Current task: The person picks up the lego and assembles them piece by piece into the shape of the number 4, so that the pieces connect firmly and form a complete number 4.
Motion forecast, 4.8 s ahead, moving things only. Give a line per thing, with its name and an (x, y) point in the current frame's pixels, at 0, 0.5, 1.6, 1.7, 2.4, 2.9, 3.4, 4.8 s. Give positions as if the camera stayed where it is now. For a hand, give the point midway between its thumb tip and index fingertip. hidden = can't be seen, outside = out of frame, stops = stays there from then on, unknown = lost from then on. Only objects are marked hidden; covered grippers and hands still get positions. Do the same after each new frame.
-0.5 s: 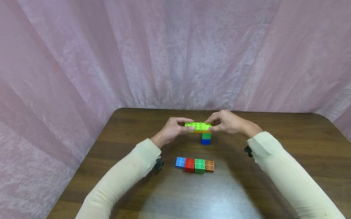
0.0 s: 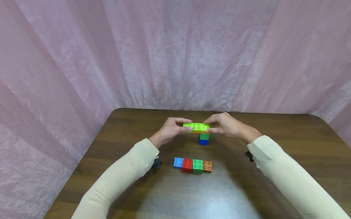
green lego brick: (197, 166) (197, 166) (197, 166) (197, 166) (198, 165) (201, 152) (205, 139) (208, 122)
right hand: (203, 128) (207, 132) (199, 159) (199, 160) (196, 163) (199, 150) (204, 137) (206, 120)

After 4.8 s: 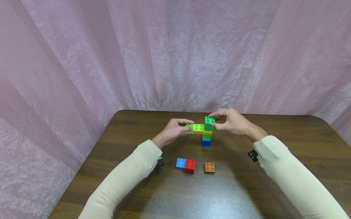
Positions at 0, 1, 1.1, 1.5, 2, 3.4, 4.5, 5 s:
red lego brick: (190, 166) (190, 166) (190, 166) (190, 166) (190, 166) (190, 166) (190, 159) (191, 148)
left hand: (192, 126) (192, 126) (192, 126) (190, 127) (181, 130) (188, 159) (189, 155) (189, 146)

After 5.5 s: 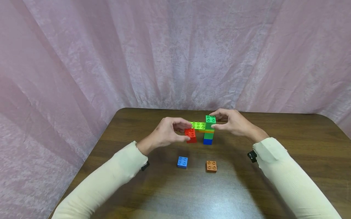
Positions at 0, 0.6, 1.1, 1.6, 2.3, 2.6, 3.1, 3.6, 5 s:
red lego brick: (190, 135) (189, 121) stops
left hand: (189, 133) (188, 118) (190, 116) (192, 119) stops

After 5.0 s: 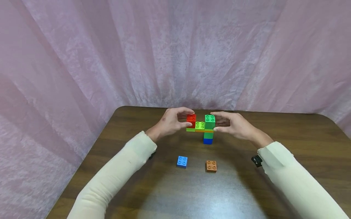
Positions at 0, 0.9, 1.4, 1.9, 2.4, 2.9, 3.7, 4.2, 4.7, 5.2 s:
brown lego brick: (211, 166) (211, 166) (210, 164) (212, 148) (213, 131) (213, 122) (212, 116) stops
right hand: (211, 122) (211, 163) (209, 164) (210, 148) (211, 132) (211, 122) (211, 115) stops

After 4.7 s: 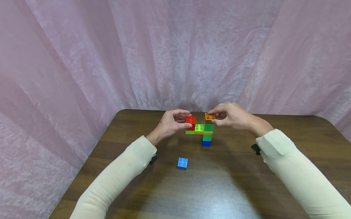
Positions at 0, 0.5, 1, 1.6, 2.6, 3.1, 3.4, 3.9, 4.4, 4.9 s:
light blue lego brick: (183, 163) (183, 163) (183, 163) (183, 163) (183, 163) (183, 163) (183, 163) (183, 155) (183, 140) (185, 126)
left hand: (189, 120) (189, 120) (189, 119) (183, 123) (181, 148) (183, 159) (183, 162) (182, 154) (182, 138) (185, 124)

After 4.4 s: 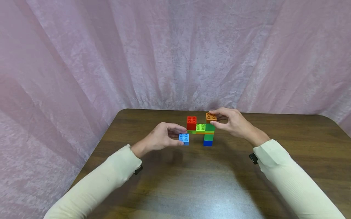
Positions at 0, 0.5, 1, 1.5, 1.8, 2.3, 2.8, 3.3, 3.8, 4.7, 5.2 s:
light blue lego brick: (184, 139) (186, 126) (189, 117) stops
left hand: (183, 138) (186, 124) (189, 116) (191, 116) (192, 117) (192, 118) (192, 120) (192, 121) (192, 122) (191, 117) (190, 117)

